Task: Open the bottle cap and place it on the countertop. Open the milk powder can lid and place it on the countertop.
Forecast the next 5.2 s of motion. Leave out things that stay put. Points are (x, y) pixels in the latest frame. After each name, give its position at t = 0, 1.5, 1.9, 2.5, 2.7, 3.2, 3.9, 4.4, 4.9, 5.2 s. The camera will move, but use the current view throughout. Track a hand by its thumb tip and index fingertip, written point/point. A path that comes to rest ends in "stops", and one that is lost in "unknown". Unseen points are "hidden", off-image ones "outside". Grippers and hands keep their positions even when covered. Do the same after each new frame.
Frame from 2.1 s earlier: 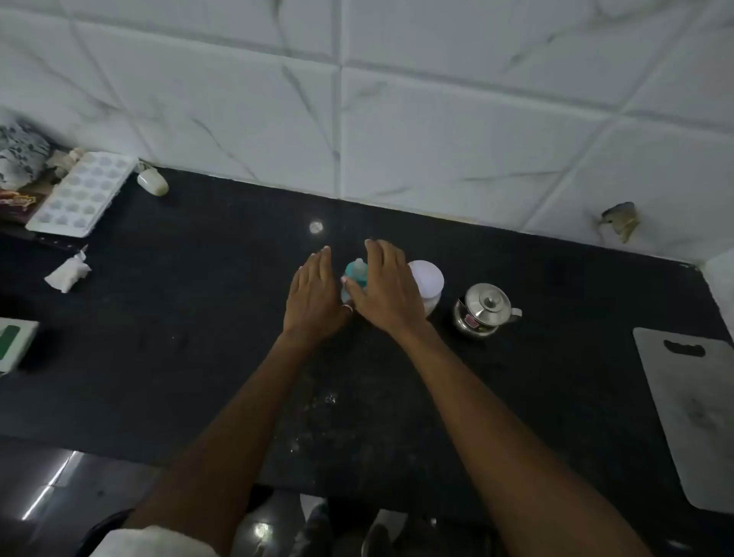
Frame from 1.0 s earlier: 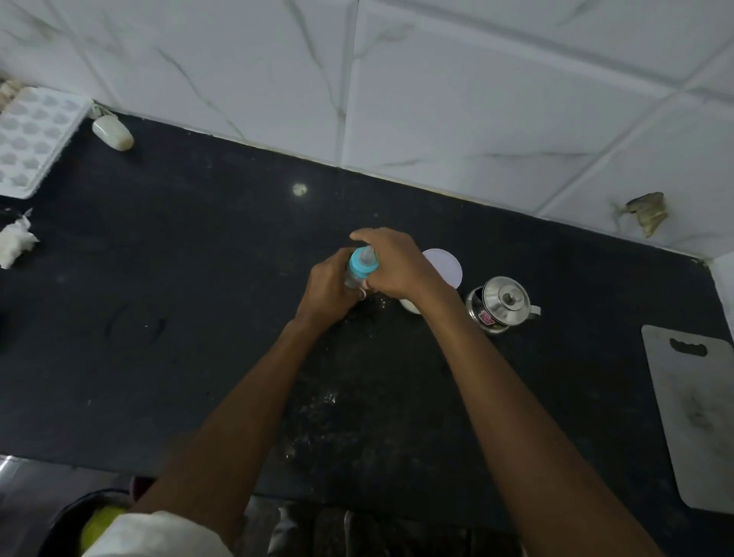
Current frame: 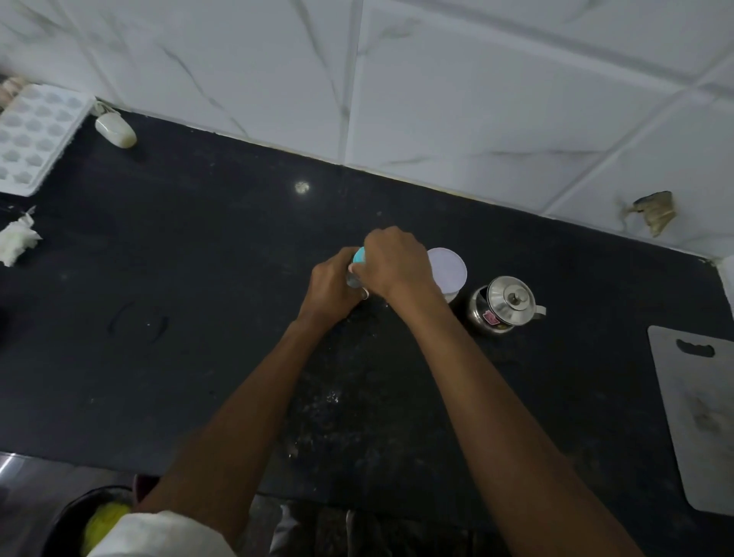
clear baby bottle: (354, 279) (363, 271) (362, 270) (363, 271) (366, 270) (371, 274) stops
turquoise bottle cap with teat: (361, 257) (459, 324) (486, 374) (484, 379) stops
clear milk powder jar: (443, 288) (443, 288) (443, 288) (443, 288) (443, 288) (443, 288) (427, 291) (422, 292) stops
left hand: (366, 285)/(363, 260) (379, 291)/(364, 255) (373, 291)/(359, 255) (373, 292)/(360, 257) (377, 292)/(364, 256) (429, 305)/(386, 223) (452, 300)/(436, 258) (440, 302)/(426, 257) (440, 300)/(433, 265) (437, 303)/(422, 264)
right hand: (352, 267)/(370, 248) (450, 337)/(459, 304) (479, 386)/(490, 363) (463, 380)/(494, 353) (459, 360)/(495, 339) (454, 291)/(476, 279) (417, 283)/(445, 248) (429, 293)/(435, 244) (417, 268)/(441, 254) (430, 301)/(418, 252)

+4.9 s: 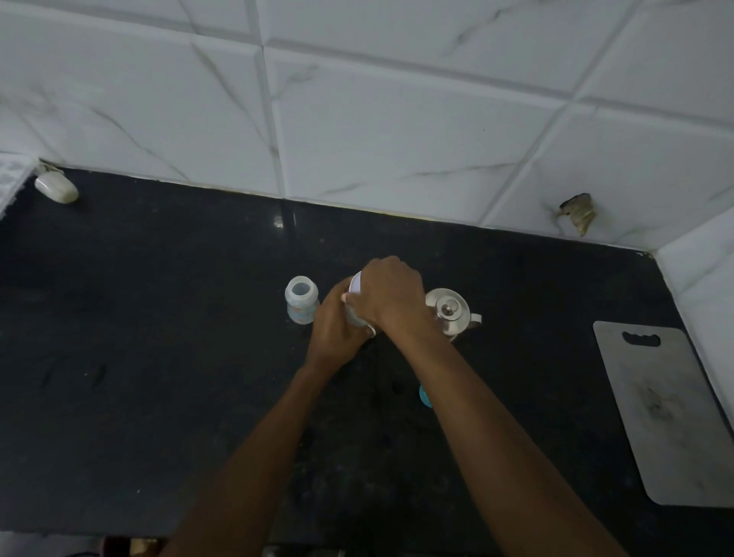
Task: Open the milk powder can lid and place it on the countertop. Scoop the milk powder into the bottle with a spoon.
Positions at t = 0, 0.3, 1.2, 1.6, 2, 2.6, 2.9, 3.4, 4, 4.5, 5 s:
clear milk powder jar: (357, 312) (356, 314) (356, 313) (357, 313) (357, 314) (371, 301) (370, 300) (371, 301) (369, 302) (376, 303) (384, 306)
round lavender jar lid: (359, 285) (362, 295) (361, 284) (364, 285) (363, 285) (419, 364) (452, 452) (442, 449) (442, 457) stops
left hand: (377, 318)/(366, 284) (376, 322)/(358, 284) (378, 321)/(361, 279) (378, 321)/(358, 279) (379, 322)/(358, 282) (389, 326)/(364, 283) (383, 325)/(360, 283) (386, 326)/(363, 283) (392, 316)/(378, 276) (384, 334)/(359, 277) (382, 343)/(361, 274)
right hand: (346, 290)/(371, 273) (361, 320)/(348, 274) (346, 297)/(376, 265) (358, 306)/(371, 260) (352, 302)/(370, 260) (402, 381)/(430, 336) (432, 457)/(469, 422) (413, 444)/(465, 413) (388, 288)/(381, 274) (396, 293)/(385, 274) (417, 312)/(407, 305)

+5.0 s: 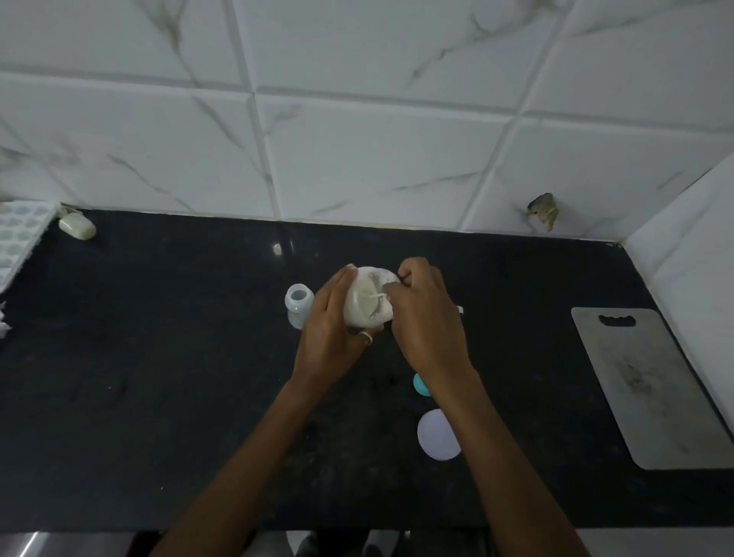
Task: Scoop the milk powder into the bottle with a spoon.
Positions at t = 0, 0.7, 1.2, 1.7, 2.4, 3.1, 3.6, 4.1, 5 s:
clear baby bottle: (299, 307) (299, 307) (299, 307) (299, 307) (299, 307) (299, 307) (299, 307) (294, 301) (298, 237)
clear milk powder jar: (369, 299) (357, 298) (358, 294) (358, 294) (363, 299) (360, 311) stops
pale green measuring spoon: (377, 296) (367, 286) (363, 291) (374, 287) (389, 283) (391, 292) (362, 283) (351, 287) (331, 213)
left hand: (372, 333)/(348, 273) (370, 328)/(331, 272) (364, 326)/(332, 268) (376, 320)/(331, 269) (383, 318)/(359, 283) (382, 337)/(330, 297) (310, 319)/(262, 290) (314, 311)/(298, 288) (330, 250)/(298, 220)
right hand: (397, 299)/(389, 295) (385, 304)/(379, 316) (378, 296)/(369, 292) (399, 291)/(396, 283) (410, 291)/(410, 281) (411, 302)/(412, 290) (380, 293)/(381, 283) (366, 297)/(367, 289) (365, 222)/(359, 211)

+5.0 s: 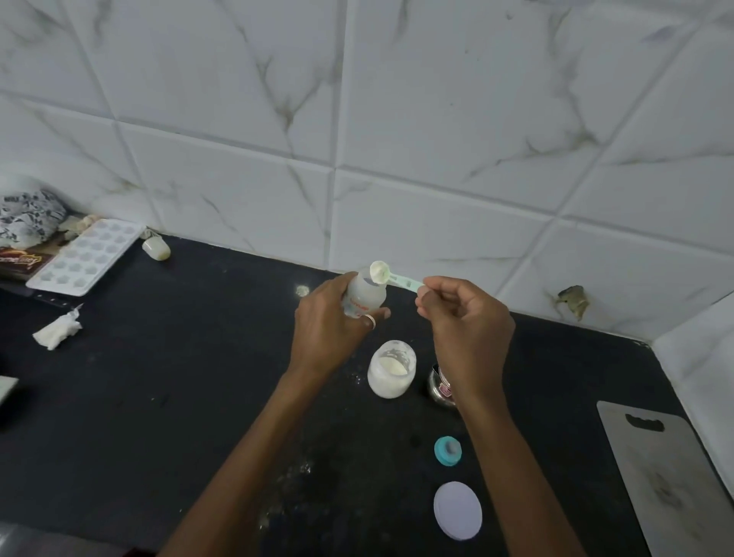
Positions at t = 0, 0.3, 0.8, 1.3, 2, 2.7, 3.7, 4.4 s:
clear baby bottle: (365, 294) (363, 293) (360, 293) (360, 294) (364, 307) (348, 325) (355, 335) (444, 364)
pale green measuring spoon: (397, 279) (394, 278) (390, 278) (389, 281) (409, 295) (397, 363) (395, 363) hidden
left hand: (390, 309)/(366, 280) (389, 307)/(364, 278) (385, 309)/(358, 283) (384, 312)/(357, 282) (387, 324)/(363, 296) (369, 341)/(347, 316) (373, 353)/(356, 327) (452, 381)/(435, 344)
right hand: (428, 292)/(425, 283) (428, 289)/(424, 282) (422, 291)/(418, 283) (420, 294)/(418, 285) (431, 311)/(434, 303) (417, 351)/(406, 350) (411, 345)/(402, 343) (501, 368)/(494, 374)

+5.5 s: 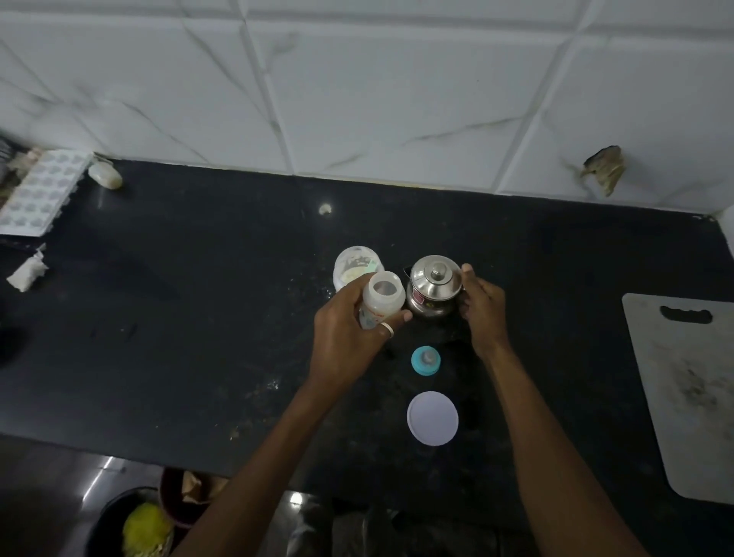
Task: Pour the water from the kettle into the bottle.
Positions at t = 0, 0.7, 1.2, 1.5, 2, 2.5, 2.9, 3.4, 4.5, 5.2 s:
clear baby bottle: (381, 300) (308, 193) (238, 85) (234, 83) (229, 45) (244, 37) (252, 43) (255, 42) (253, 43) (272, 58)
small steel kettle: (435, 286) (388, 156) outside outside outside outside outside outside outside outside
left hand: (407, 317)/(385, 277) (345, 214)/(314, 171) (281, 101)/(229, 42) (275, 97)/(225, 41) (271, 41)/outside (282, 28)/outside (290, 41)/outside (290, 42)/outside (291, 44)/(237, 0) (310, 62)/(255, 17)
right hand: (465, 268)/(453, 289) (467, 107)/(455, 147) outside outside outside outside outside outside outside outside

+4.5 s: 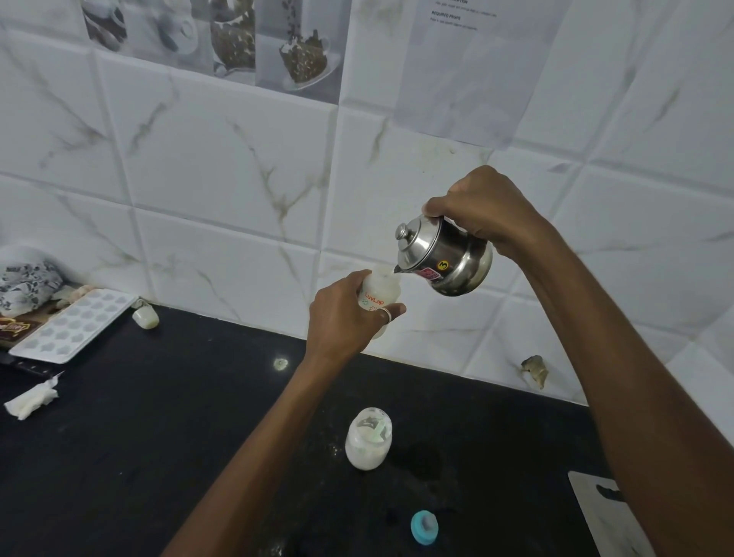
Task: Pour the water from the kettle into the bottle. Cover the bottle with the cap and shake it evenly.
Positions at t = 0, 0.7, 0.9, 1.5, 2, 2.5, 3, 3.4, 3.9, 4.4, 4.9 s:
clear baby bottle: (377, 293) (382, 299) (387, 308) (399, 344) (383, 392) (382, 420) (389, 429) (405, 476) (390, 541) (391, 477) (393, 341)
turquoise bottle cap with teat: (424, 527) (424, 527) (424, 527) (424, 527) (424, 527) (424, 527) (424, 527) (424, 527) (419, 525) (420, 449) (408, 316)
small steel kettle: (443, 255) (450, 279) (450, 298) (469, 352) (447, 432) (435, 444) stops
left hand: (403, 301)/(369, 272) (407, 307)/(373, 278) (412, 316)/(379, 285) (424, 356)/(399, 328) (405, 402)/(386, 371) (402, 431)/(378, 401) (409, 442)/(385, 409) (426, 494)/(402, 454) outside/(388, 513) (416, 493)/(391, 451) (426, 354)/(399, 315)
right hand: (432, 213)/(468, 219) (454, 238)/(475, 243) (466, 263)/(472, 275) (490, 325)/(486, 338) (463, 424)/(461, 427) (451, 441)/(448, 441) (455, 439)/(453, 445) (461, 462)/(464, 479) (412, 537)/(423, 500) (415, 463)/(418, 423) (415, 330)/(395, 301)

